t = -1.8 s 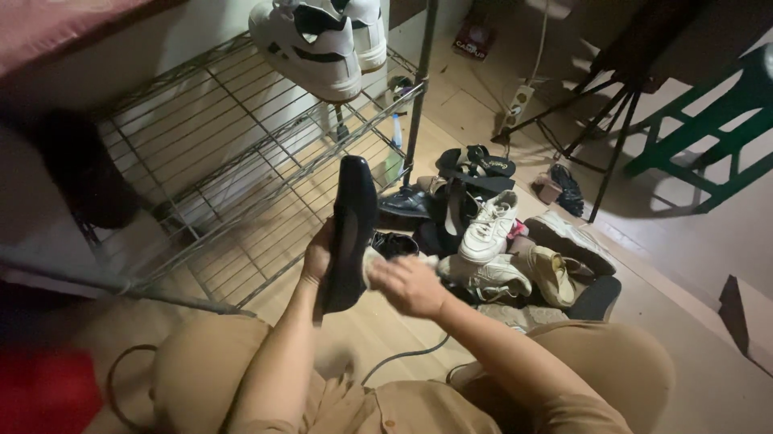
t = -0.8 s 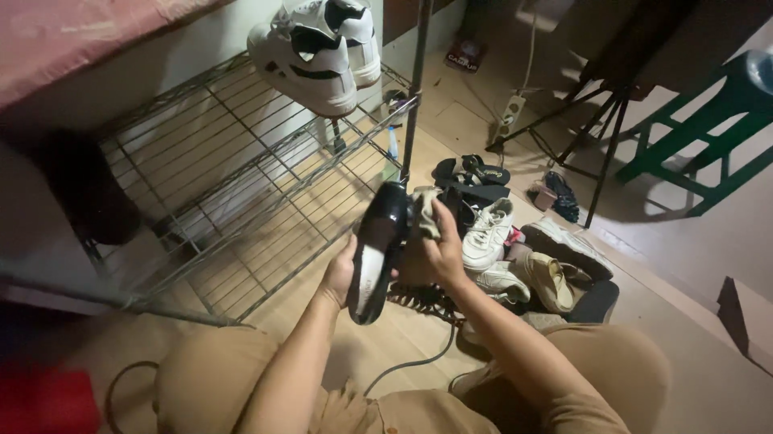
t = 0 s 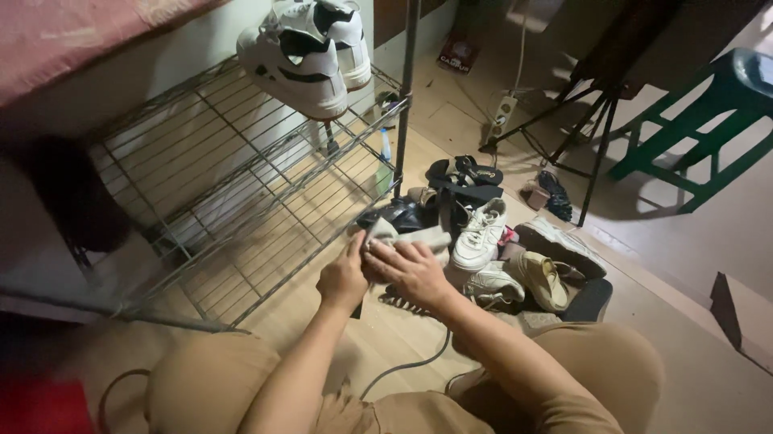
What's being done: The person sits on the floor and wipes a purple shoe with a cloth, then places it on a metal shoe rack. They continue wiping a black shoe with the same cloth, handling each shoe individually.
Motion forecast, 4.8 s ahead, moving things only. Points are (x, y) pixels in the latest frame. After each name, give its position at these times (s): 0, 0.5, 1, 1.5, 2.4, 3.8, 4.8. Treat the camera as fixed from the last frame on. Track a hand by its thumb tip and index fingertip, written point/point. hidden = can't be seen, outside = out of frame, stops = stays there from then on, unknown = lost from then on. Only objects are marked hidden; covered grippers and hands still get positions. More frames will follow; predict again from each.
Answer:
black heeled shoe: (364, 256) (375, 238) (384, 258) (352, 249) (377, 253) (392, 228) (348, 206)
beige wiping cloth: (405, 241) (418, 222) (419, 264) (409, 304) (412, 247) (397, 267) (378, 246)
left hand: (358, 261)/(362, 232) (379, 261)/(369, 237) (377, 263)/(367, 237) (341, 240)/(340, 239) (354, 239)/(360, 222) (354, 242)/(311, 206) (310, 217)/(326, 224)
right hand: (386, 271)/(368, 256) (421, 236)/(414, 208) (416, 256)/(407, 223) (395, 296)/(371, 275) (414, 251)/(406, 215) (399, 241)/(392, 233) (385, 237)/(392, 217)

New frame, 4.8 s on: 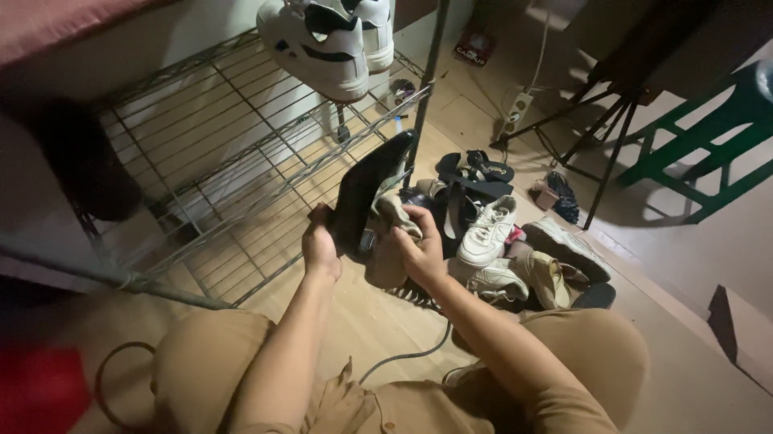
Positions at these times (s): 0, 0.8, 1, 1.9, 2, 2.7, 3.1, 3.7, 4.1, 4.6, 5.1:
black heeled shoe: (362, 193) (376, 203) (383, 206) (396, 214) (381, 198) (390, 203) (378, 194) (361, 200) (372, 210) (375, 219) (374, 205)
beige wiping cloth: (389, 235) (382, 264) (376, 286) (380, 288) (382, 276) (384, 293) (380, 285) (401, 280) (423, 253) (438, 258) (438, 267)
left hand: (323, 201)/(338, 210) (341, 207)/(343, 212) (342, 210)/(340, 217) (352, 209)/(354, 215) (333, 204)/(344, 208) (333, 204)/(347, 213) (331, 202)/(322, 207) (336, 213)/(308, 212) (340, 209)/(338, 231) (354, 216)/(349, 238) (357, 225)/(355, 235)
right hand: (397, 226)/(405, 206) (370, 260)/(376, 223) (370, 282)/(367, 255) (365, 282)/(366, 275) (377, 271)/(368, 245) (377, 280)/(379, 225) (367, 268)/(370, 223) (382, 256)/(380, 230) (371, 270)/(356, 247) (381, 267)/(365, 239) (383, 273)/(364, 242)

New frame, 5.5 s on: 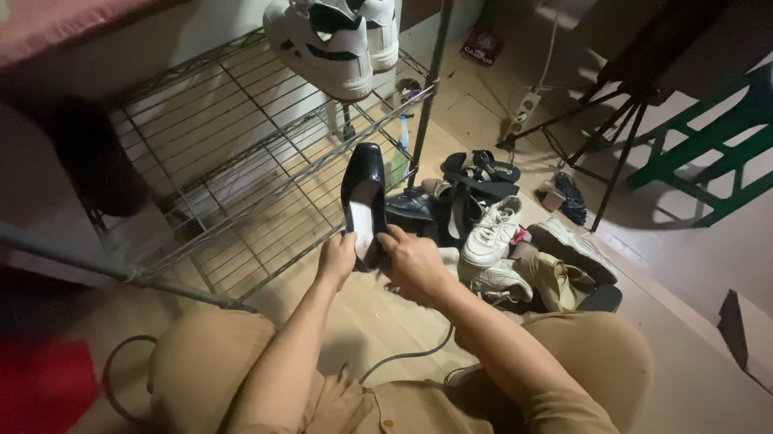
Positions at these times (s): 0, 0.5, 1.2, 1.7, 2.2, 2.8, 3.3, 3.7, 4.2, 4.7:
black heeled shoe: (364, 205) (362, 205) (367, 209) (372, 216) (374, 212) (374, 216) (374, 212) (376, 211) (381, 214) (375, 211)
beige wiping cloth: (432, 275) (415, 294) (413, 291) (411, 271) (403, 247) (390, 286) (400, 295) (387, 241) (400, 278) (393, 302)
left hand: (354, 235)/(357, 241) (351, 243)/(352, 241) (352, 247)/(352, 243) (361, 244)/(352, 226) (362, 235)/(350, 216) (367, 234)/(351, 223) (367, 229)/(351, 219) (370, 227)/(354, 217) (387, 235)/(363, 217) (371, 227)/(353, 218)
right hand: (387, 263)/(377, 237) (386, 267)/(376, 231) (389, 263)/(377, 233) (394, 254)/(385, 219) (392, 250)/(379, 219) (367, 271)/(357, 253) (380, 259)/(371, 252) (385, 261)/(380, 221) (378, 252)/(384, 225) (359, 278)/(370, 268)

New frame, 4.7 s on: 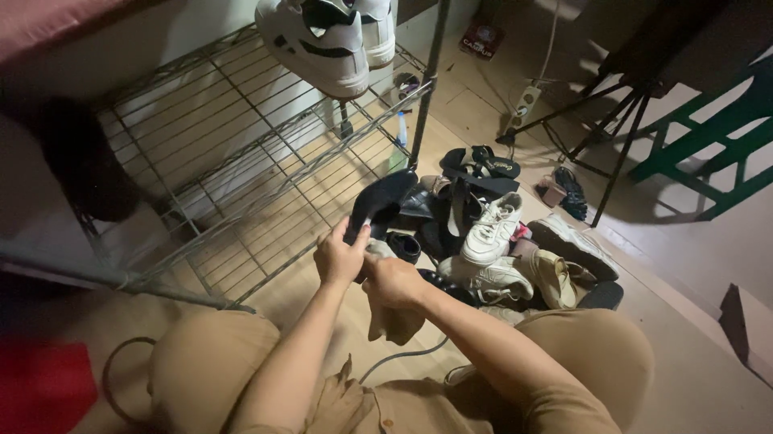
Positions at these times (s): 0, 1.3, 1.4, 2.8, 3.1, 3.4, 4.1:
black heeled shoe: (372, 211) (374, 203) (372, 204) (415, 257) (414, 252) (405, 238) (380, 230)
beige wiping cloth: (391, 304) (383, 299) (384, 303) (391, 306) (391, 305) (398, 304) (437, 222)
left hand: (368, 228)/(350, 218) (351, 223)/(354, 215) (351, 226)/(353, 218) (395, 271)/(396, 241) (394, 266)/(392, 236) (391, 254)/(376, 225) (366, 234)/(363, 247)
right hand: (357, 279)/(368, 269) (357, 275)/(343, 243) (353, 275)/(338, 243) (362, 297)/(363, 287) (367, 297)/(368, 288) (381, 293)/(379, 286) (455, 194)/(457, 188)

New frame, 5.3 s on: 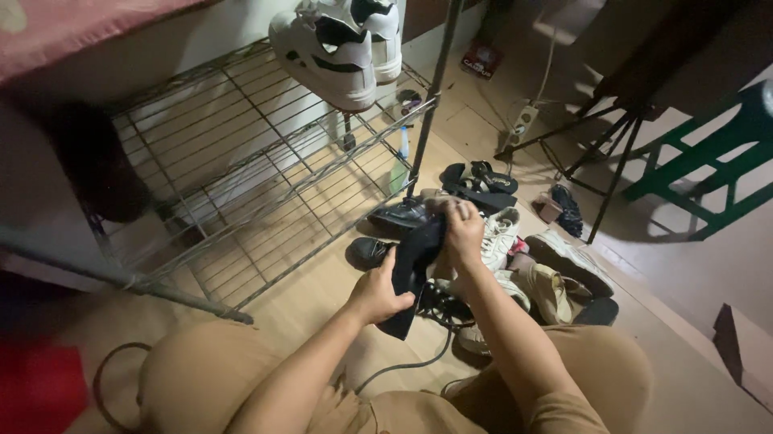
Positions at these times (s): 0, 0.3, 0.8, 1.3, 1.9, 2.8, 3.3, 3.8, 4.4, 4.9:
black heeled shoe: (412, 268) (418, 264) (388, 262) (389, 263) (383, 264) (382, 258) (395, 260) (384, 262) (394, 258) (384, 255)
beige wiping cloth: (447, 229) (456, 233) (403, 236) (419, 219) (408, 250) (403, 238) (429, 234) (413, 220) (434, 227) (418, 244)
left hand: (409, 297)/(393, 251) (415, 293)/(394, 247) (388, 275)/(374, 260) (394, 284)/(375, 241) (379, 280)/(370, 240) (381, 283)/(371, 237) (394, 284)/(385, 243) (392, 275)/(376, 246) (389, 275)/(393, 261) (371, 262)/(378, 258)
right hand: (442, 201)/(443, 209) (474, 198)/(475, 203) (391, 262)/(374, 247) (417, 235)/(408, 218) (391, 260)/(378, 241) (397, 260)/(386, 230) (429, 239)/(421, 204) (417, 241)/(401, 218) (428, 222)/(425, 203) (409, 245)/(407, 216)

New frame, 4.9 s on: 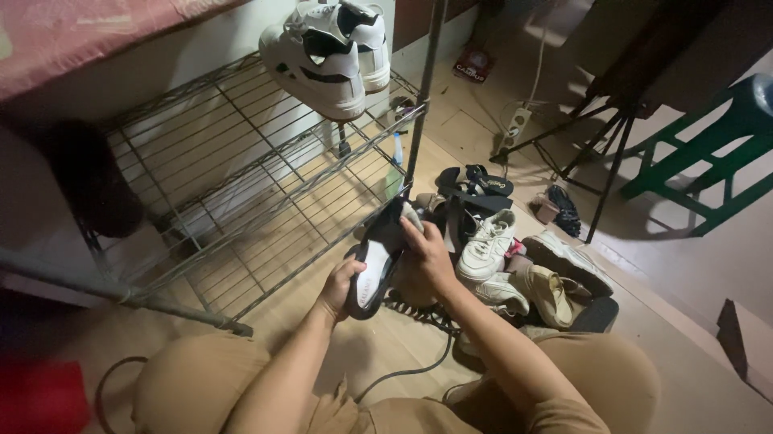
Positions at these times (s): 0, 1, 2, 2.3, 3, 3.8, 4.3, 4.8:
black heeled shoe: (378, 259) (372, 256) (368, 255) (365, 257) (364, 251) (357, 238) (360, 246) (359, 245)
beige wiping cloth: (413, 247) (417, 247) (406, 223) (402, 283) (366, 262) (363, 256) (387, 254) (381, 259)
left hand: (366, 266)/(372, 262) (349, 255)/(377, 271) (348, 251)/(368, 264) (353, 249)/(369, 257) (352, 248)/(365, 256) (342, 242)/(357, 246) (336, 244)/(355, 252) (342, 242)/(356, 257)
right hand: (405, 248)/(401, 220) (415, 240)/(409, 209) (407, 234)/(393, 218) (391, 267)/(379, 241) (373, 281)/(352, 271) (372, 284)/(348, 263) (382, 271)/(368, 261) (379, 272)/(364, 266)

